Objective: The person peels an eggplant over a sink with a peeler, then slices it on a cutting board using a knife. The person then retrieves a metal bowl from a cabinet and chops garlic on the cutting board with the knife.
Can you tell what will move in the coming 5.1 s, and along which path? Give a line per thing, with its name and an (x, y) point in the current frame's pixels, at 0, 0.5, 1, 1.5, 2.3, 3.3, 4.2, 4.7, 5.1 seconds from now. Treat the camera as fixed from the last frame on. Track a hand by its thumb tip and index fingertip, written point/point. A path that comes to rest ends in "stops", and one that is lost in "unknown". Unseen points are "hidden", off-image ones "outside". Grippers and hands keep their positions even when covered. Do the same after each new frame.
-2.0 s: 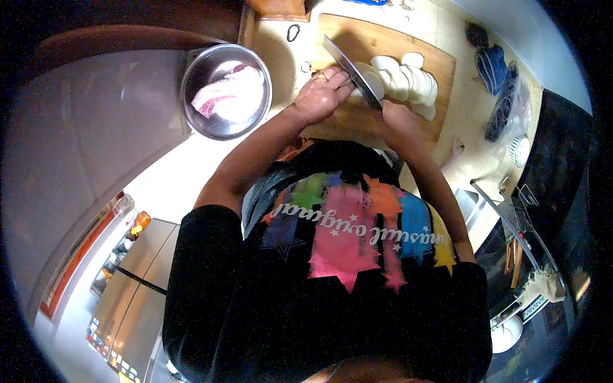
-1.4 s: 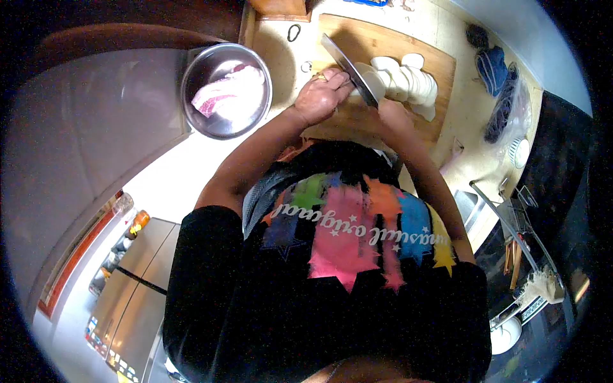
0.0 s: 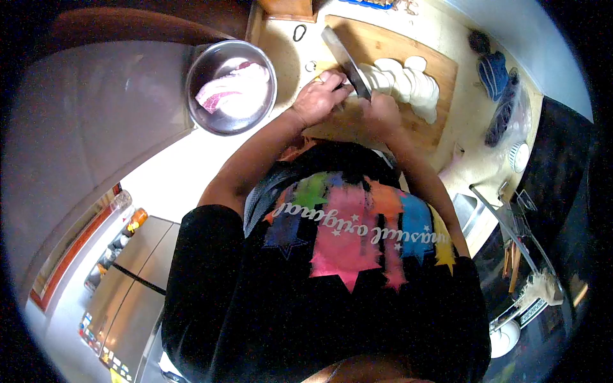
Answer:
right hand: (359, 101)/(369, 103) (352, 102)/(364, 106) (364, 110)/(377, 116) (365, 109)/(377, 113) (365, 111)/(375, 112) (364, 111)/(374, 113) (364, 113)/(373, 113) (360, 113)/(367, 112) (354, 99)/(362, 103)

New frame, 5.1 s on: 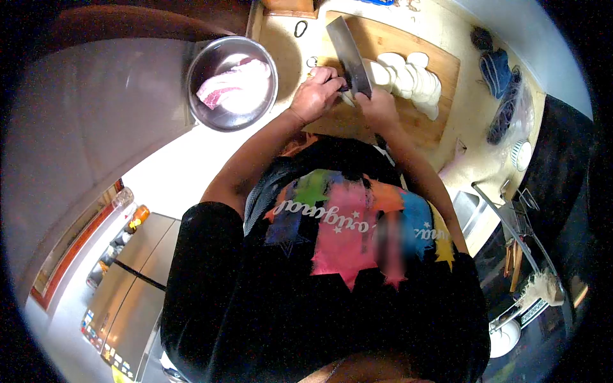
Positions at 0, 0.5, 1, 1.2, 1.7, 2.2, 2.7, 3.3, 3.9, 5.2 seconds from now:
steel cleaver: (351, 57) (345, 68) (340, 61) (345, 72) (350, 64) (341, 69) (331, 61) (346, 59) (405, 82) (428, 252)
eggplant piece with dark stem end: (343, 85) (340, 83) (341, 85) (340, 83) (340, 87) (338, 86) (339, 87) (328, 80) (329, 94) hidden
left hand: (336, 95)/(343, 85) (339, 92)/(340, 78) (339, 93)/(341, 78) (339, 93)/(340, 78) (337, 100)/(339, 88) (338, 94)/(339, 81) (339, 94)/(341, 80) (329, 86)/(324, 75) (344, 111)/(338, 98) (451, 255)/(465, 243)
right hand: (356, 95)/(364, 99) (361, 109)/(371, 110) (355, 103)/(364, 104) (356, 109)/(367, 114) (363, 102)/(371, 106) (361, 109)/(369, 110) (352, 99)/(363, 102) (357, 94)/(364, 95) (394, 117)/(396, 123) (409, 252)/(411, 250)

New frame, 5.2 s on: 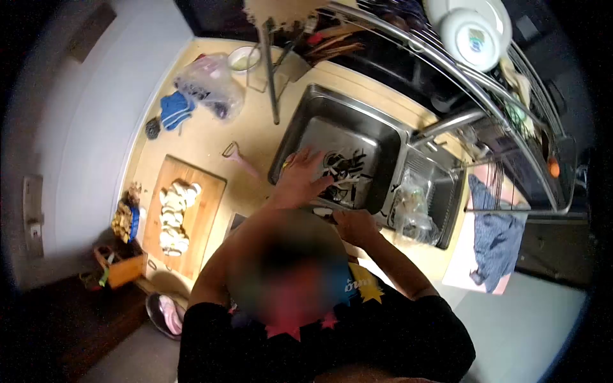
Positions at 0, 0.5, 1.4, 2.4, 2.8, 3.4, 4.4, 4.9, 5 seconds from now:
steel cleaver: (311, 216) (192, 242) (151, 197) (152, 211) hidden hidden hidden hidden hidden
left hand: (330, 174)/(317, 149) (212, 235)/(205, 221) (158, 252)/(156, 251) (261, 363)/(259, 361) (335, 380)/(335, 377) (393, 373)/(396, 369) (447, 356)/(446, 352) (450, 361)/(449, 358) (449, 360)/(448, 358)
right hand: (339, 224)/(341, 219) (230, 220)/(221, 215) (187, 178)/(173, 173) (185, 235)/(179, 226) (209, 320)/(204, 313) outside (424, 379)/(425, 378) (415, 381)/(418, 379) (414, 381)/(416, 378)

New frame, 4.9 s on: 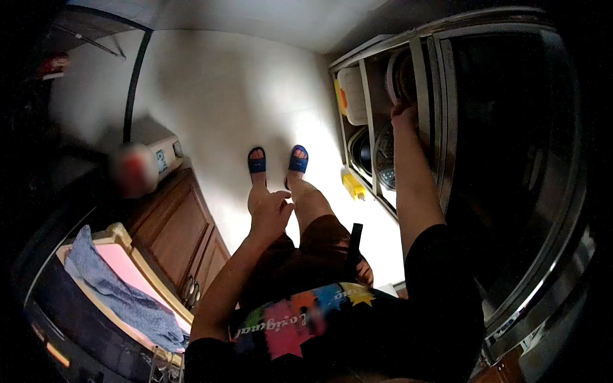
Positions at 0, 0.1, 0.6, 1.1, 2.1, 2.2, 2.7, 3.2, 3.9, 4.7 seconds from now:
yellow plastic colander: hidden hidden (326, 98) (275, 107) (312, 65) (345, 62) (401, 74) (404, 80) hidden hidden
empty steel bowl: hidden hidden hidden (403, 68) (370, 143) (356, 164) (349, 178) (353, 191) (383, 282) (327, 330)
left hand: (292, 206)/(288, 197) (296, 191)/(293, 183) (313, 140)/(291, 125) (259, 154)/(255, 149) (285, 110)/(280, 101) (321, 98)/(317, 89) (397, 103)/(384, 91) (315, 199)/(310, 177) (366, 275)/(376, 261) (342, 317)/(342, 315)
right hand: (412, 107)/(404, 102) (413, 104)/(405, 100) (344, 141)/(337, 154) (413, 92)/(406, 90) (372, 176)/(369, 177) (362, 193)/(362, 195) (356, 207)/(357, 207) (364, 233)/(364, 232) (359, 308)/(359, 303) (289, 337)/(289, 327)

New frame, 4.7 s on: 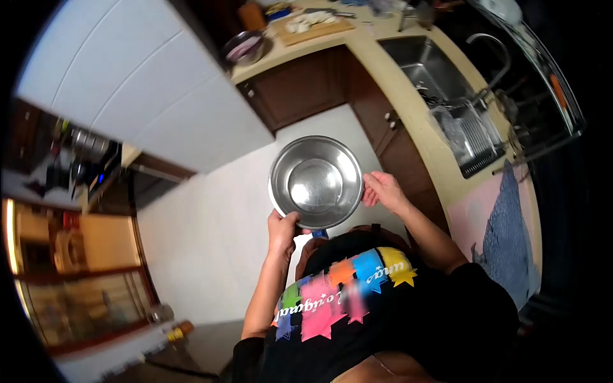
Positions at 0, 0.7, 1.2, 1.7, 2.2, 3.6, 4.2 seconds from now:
empty steel bowl: (316, 182) (426, 74) (437, 19) (432, 12) (415, 6) outside (264, 3)
faucet lever: (485, 105) (485, 105) (476, 97) (477, 84) (472, 66) hidden hidden
left hand: (297, 215)/(297, 207) (394, 89)/(392, 90) (415, 38)/(410, 40) (409, 32)/(408, 38) (388, 30)/(385, 5) (222, 52)/(224, 48) (200, 63)/(198, 62)
right hand: (366, 175)/(363, 185) (493, 124)/(495, 129) (479, 99)/(480, 100) (480, 88)/(480, 95) (469, 80)/(475, 78) (292, 2)/(296, 3) (281, 15)/(281, 18)

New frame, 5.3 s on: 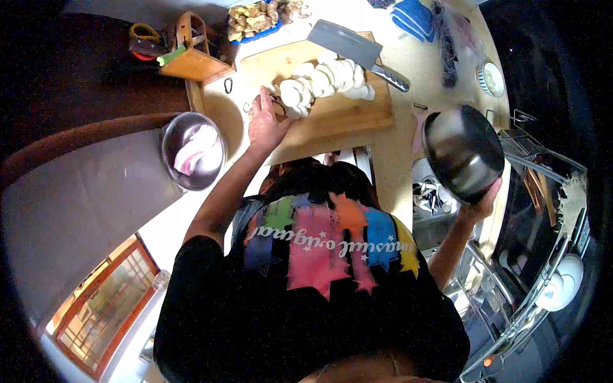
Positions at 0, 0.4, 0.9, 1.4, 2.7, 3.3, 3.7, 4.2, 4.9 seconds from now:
steel cleaver: (346, 45) (346, 45) (346, 45) (344, 44) (381, 74) (371, 77) (372, 75) (367, 74) (328, 110)
pile of eggplant slices: (320, 83) (320, 83) (320, 83) (321, 81) (329, 79) (312, 79) (309, 81) (312, 80) (303, 76)
empty steel bowl: (464, 153) (438, 59) (413, 38) (408, 35) stops
left hand: (290, 120)/(262, 89) (290, 124)/(258, 92) (287, 128)/(255, 98) (316, 109)/(288, 69) (336, 85)/(327, 38) (347, 87)/(354, 63) (339, 108)/(344, 80) (287, 99)/(272, 72) (269, 109)/(254, 82)
right hand: (476, 178)/(496, 173) (445, 94)/(443, 89) (418, 65)/(414, 65) (385, 80)/(389, 67) (394, 104)/(397, 107) (383, 108)/(385, 105) (386, 108)/(390, 107) (381, 105)/(388, 113) (361, 132)/(359, 126)

